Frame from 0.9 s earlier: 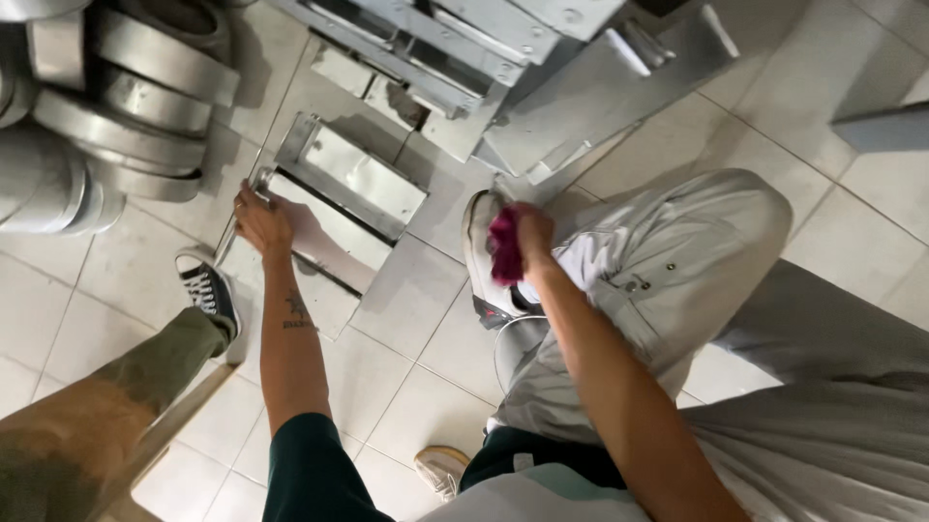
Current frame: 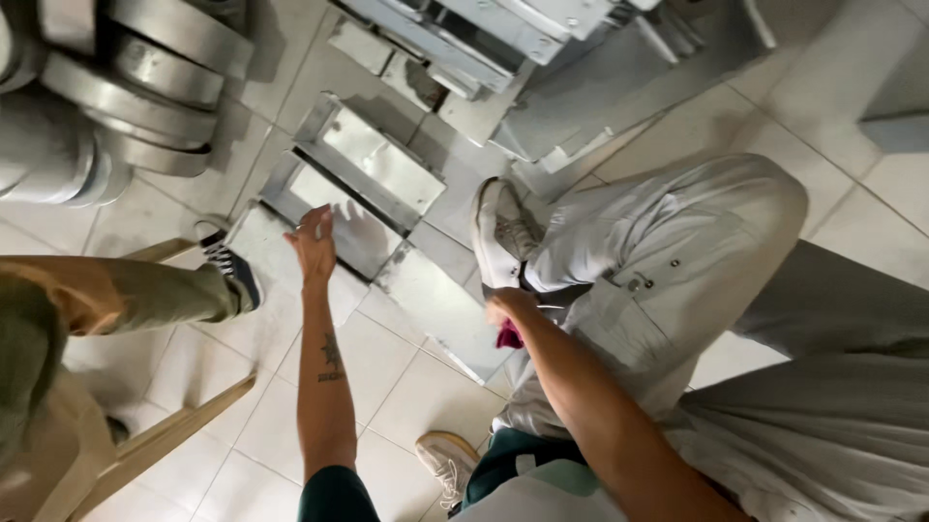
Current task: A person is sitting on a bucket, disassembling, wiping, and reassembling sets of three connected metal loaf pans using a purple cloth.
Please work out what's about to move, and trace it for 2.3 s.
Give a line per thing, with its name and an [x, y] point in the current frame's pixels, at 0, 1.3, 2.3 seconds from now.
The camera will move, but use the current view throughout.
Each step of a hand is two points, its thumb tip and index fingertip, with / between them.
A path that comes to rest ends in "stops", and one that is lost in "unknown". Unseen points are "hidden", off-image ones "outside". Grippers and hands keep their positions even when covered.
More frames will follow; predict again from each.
purple cloth: [508, 334] [463, 280] [457, 310]
set of three connected metal loaf pans: [343, 215] [345, 214] [385, 209]
left hand: [330, 215]/[333, 207] [270, 238]/[249, 224] [303, 244]/[276, 228]
right hand: [496, 317]/[502, 317] [433, 251]/[455, 234] [433, 302]/[440, 271]

